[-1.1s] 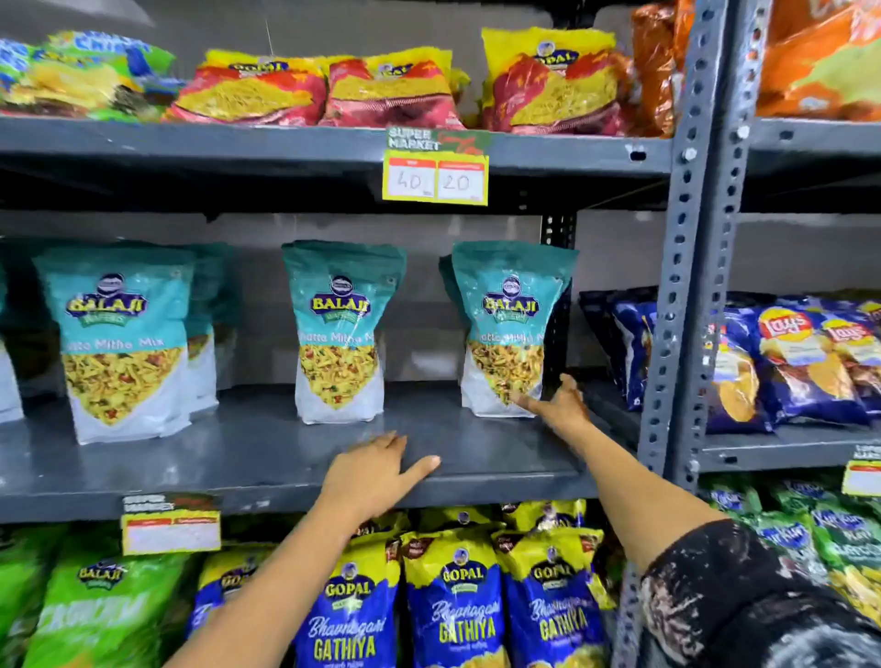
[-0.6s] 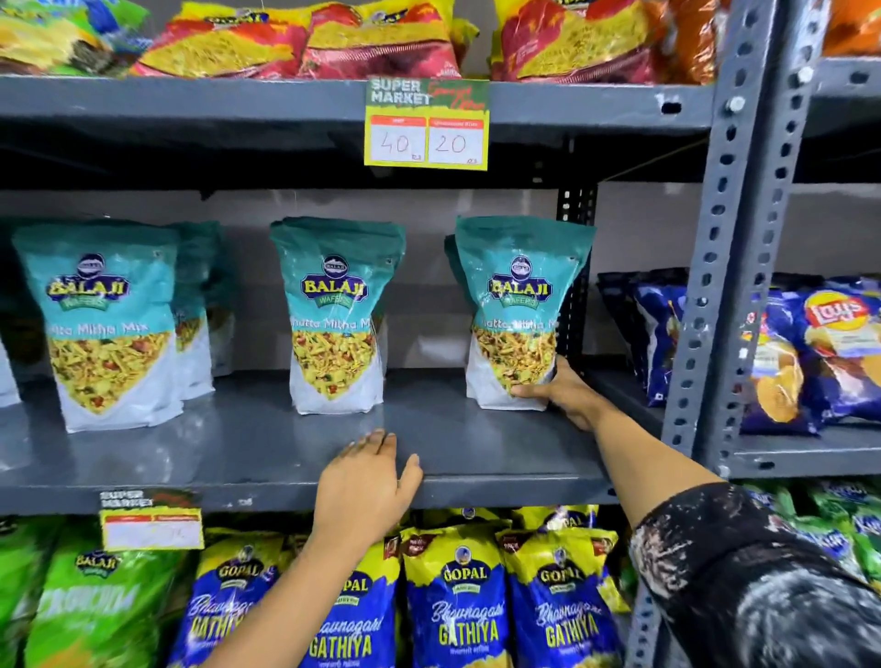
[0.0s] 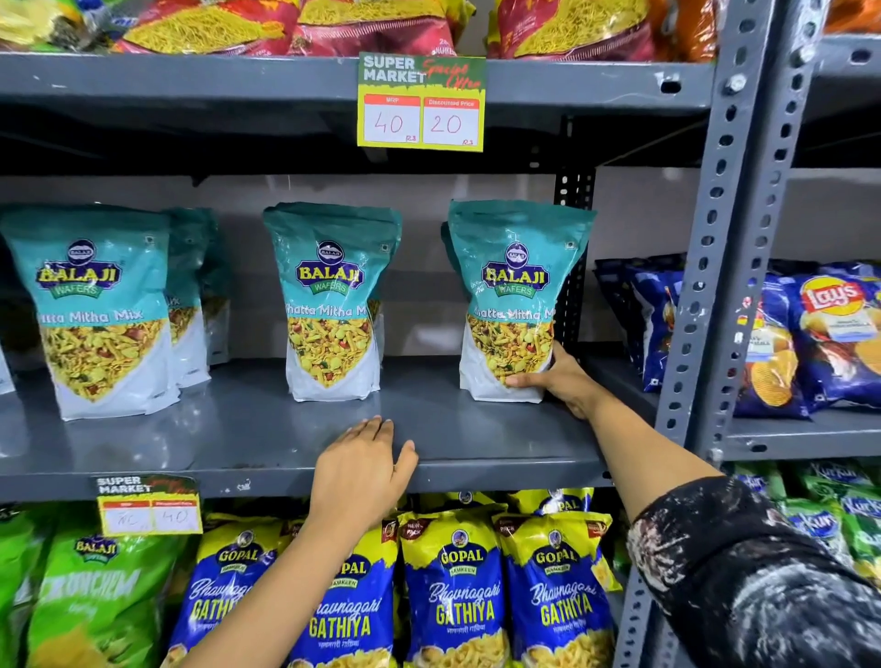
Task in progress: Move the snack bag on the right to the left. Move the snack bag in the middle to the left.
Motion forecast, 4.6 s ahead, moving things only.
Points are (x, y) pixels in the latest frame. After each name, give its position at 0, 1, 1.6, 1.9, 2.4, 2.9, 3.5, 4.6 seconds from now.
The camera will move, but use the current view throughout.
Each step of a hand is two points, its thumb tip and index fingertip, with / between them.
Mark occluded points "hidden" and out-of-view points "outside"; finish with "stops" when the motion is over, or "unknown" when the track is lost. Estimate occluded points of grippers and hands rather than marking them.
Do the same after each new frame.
teal Balaji snack bag: (515, 303) (511, 316) (530, 317) stops
teal Balaji snack bag: (332, 304) (332, 304) (332, 304) (332, 304) (338, 303) (336, 305) (310, 318) (289, 328)
left hand: (405, 446)/(382, 435) (393, 445)/(383, 427) (362, 438)/(348, 427) (268, 433)/(265, 422) (220, 434)/(223, 409) (209, 432)/(217, 408) stops
right hand: (506, 388)/(523, 350) (513, 425)/(531, 367) (504, 402)/(581, 343) (344, 365)/(392, 318) (323, 390)/(355, 344) (320, 392)/(355, 352) (284, 423)/(337, 370) (269, 460)/(316, 380)

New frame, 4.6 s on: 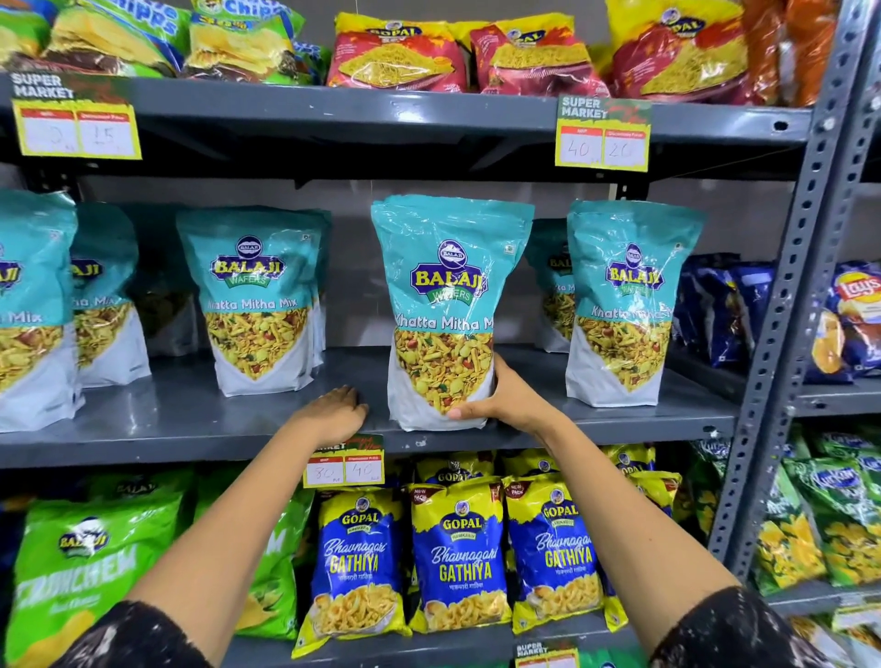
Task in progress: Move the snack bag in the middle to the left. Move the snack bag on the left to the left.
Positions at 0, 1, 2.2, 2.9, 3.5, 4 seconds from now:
teal Balaji snack bag: (255, 302) (255, 302) (255, 302) (254, 299) (235, 309) (231, 312)
left hand: (365, 404)/(353, 388) (365, 404)/(352, 386) (195, 411)/(204, 401) (128, 426)/(144, 431) stops
right hand: (449, 419)/(464, 356) (445, 402)/(457, 349) (313, 366)/(318, 361) (272, 383)/(288, 343) (249, 401)/(275, 358) (240, 407)/(282, 359)

